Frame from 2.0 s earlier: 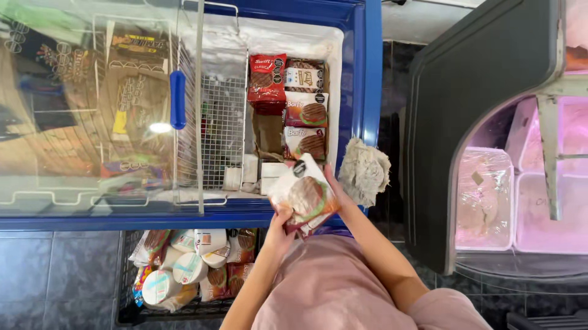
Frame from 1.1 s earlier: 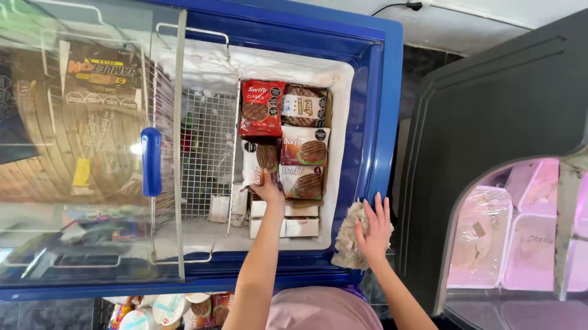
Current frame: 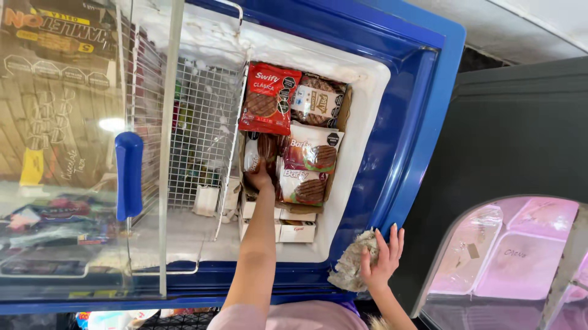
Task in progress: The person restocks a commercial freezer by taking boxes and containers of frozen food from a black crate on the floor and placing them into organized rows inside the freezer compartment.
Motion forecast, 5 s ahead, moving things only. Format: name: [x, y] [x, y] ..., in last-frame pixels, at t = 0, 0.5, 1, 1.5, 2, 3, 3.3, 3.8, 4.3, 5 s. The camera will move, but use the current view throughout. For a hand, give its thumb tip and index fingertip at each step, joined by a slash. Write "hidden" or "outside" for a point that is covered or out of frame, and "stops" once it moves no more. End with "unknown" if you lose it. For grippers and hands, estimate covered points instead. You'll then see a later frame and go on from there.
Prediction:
white and maroon Barfy burger pack: [173, 305] [173, 305] [173, 305] [173, 305] [173, 305] [173, 305] [173, 305] [173, 305] [168, 302] outside
left hand: [264, 158]/[243, 169] [270, 166]/[257, 167] [262, 159]/[276, 137] [265, 156]/[278, 135] [261, 171]/[280, 146] outside outside [194, 310]/[189, 311] [163, 310]/[173, 307] outside
right hand: [369, 253]/[378, 236] [371, 255]/[380, 239] [366, 252]/[377, 237] [367, 252]/[378, 236] [367, 250]/[377, 234] [365, 244]/[377, 230] [365, 253]/[383, 229] [296, 295]/[297, 272] [286, 303]/[290, 279] [280, 302]/[283, 291]

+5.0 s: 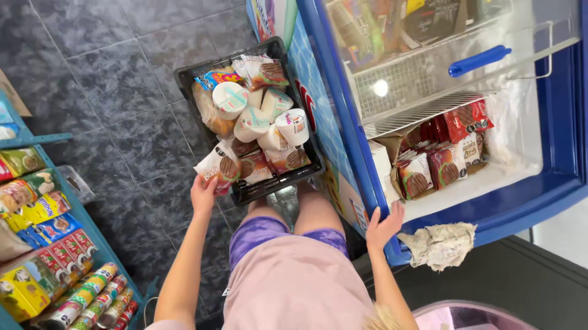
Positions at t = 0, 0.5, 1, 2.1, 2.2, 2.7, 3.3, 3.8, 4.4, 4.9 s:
white and maroon Barfy burger pack: [219, 166] [263, 187] [338, 217] [424, 165] [425, 157] [436, 148] [417, 141] [422, 142] [418, 139] [419, 138]
left hand: [218, 176]/[209, 170] [249, 206]/[247, 195] [308, 224]/[301, 227] [412, 161]/[402, 157] [414, 154]/[403, 148] [421, 152]/[410, 145] [410, 142]/[400, 143] [414, 148]/[406, 147] [400, 141]/[419, 150] [402, 161]/[405, 153]
right hand: [380, 213]/[396, 208] [286, 207]/[295, 176] [361, 236]/[341, 210] [447, 241]/[464, 239] [443, 247]/[463, 246] [431, 246]/[451, 249] [446, 247]/[466, 250] [443, 248]/[462, 251] [444, 244]/[463, 248] [439, 245]/[459, 248]

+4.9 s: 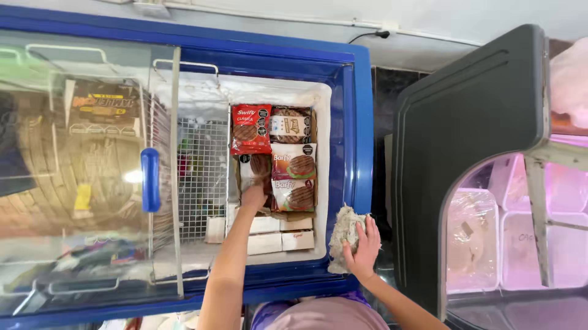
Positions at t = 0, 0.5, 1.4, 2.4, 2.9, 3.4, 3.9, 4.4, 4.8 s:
left hand: [268, 202]/[264, 191] [255, 313]/[256, 301] outside outside outside outside outside outside outside
right hand: [347, 246]/[359, 228] [344, 242]/[356, 226] [352, 238]/[365, 222] [352, 231]/[363, 216] [353, 232]/[363, 217] [347, 237]/[361, 221] [347, 238]/[359, 225] outside/[262, 292] outside/[267, 317]

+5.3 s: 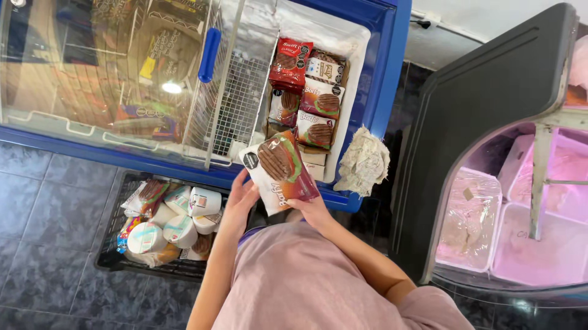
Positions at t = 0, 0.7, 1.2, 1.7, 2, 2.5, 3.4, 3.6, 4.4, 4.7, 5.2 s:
white and maroon Barfy burger pack: [279, 172] [283, 165] [287, 117] [287, 97] [286, 98] [284, 93] [286, 93] [286, 94] [284, 101] stops
left hand: [257, 193]/[247, 175] [246, 170]/[247, 158] [244, 150]/[242, 157] [240, 152]/[242, 160] [239, 152]/[239, 163] [236, 152]/[237, 166] [237, 154]/[238, 165] [237, 151]/[238, 162] [245, 174]/[244, 167] [239, 248]/[238, 239] [232, 233]/[224, 236]
right hand: [288, 207]/[298, 178] [298, 185]/[297, 174] [292, 122]/[289, 131] [288, 102]/[286, 111] [286, 99]/[292, 105] [276, 117]/[282, 100] [280, 104]/[280, 100] [280, 112]/[279, 106] [261, 159]/[260, 141] [253, 192]/[247, 177] [248, 190]/[244, 175]

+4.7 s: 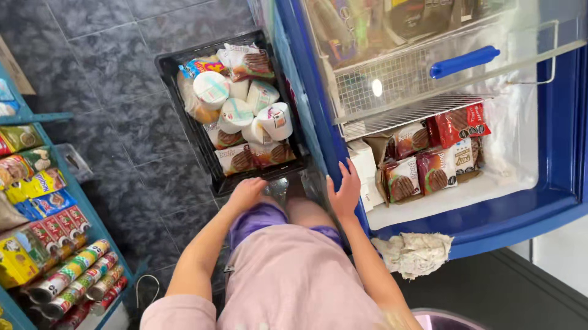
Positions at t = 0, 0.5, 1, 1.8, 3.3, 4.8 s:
white and maroon Barfy burger pack: [272, 153] [272, 153] [273, 152] [275, 155] [340, 196] [414, 199]
left hand: [266, 193]/[271, 187] [263, 167]/[253, 159] [272, 152]/[261, 153] [276, 159]/[265, 154] [318, 237]/[329, 184] [422, 200]/[413, 179]
right hand: [330, 181]/[342, 168] [330, 176]/[343, 165] [331, 174]/[344, 163] [329, 173]/[342, 163] [356, 192]/[341, 183] [414, 243]/[439, 251]

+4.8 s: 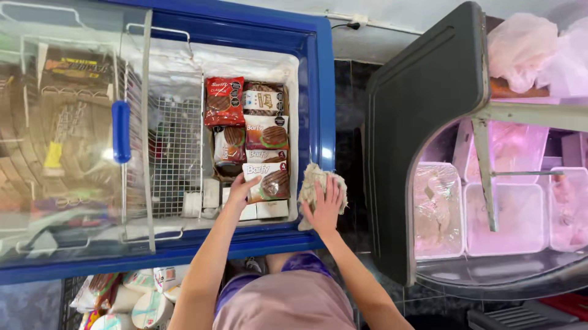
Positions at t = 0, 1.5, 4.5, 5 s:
white and maroon Barfy burger pack: [266, 181] [269, 165] [285, 204] [285, 204]
left hand: [267, 177]/[252, 171] [275, 174]/[291, 161] outside unknown

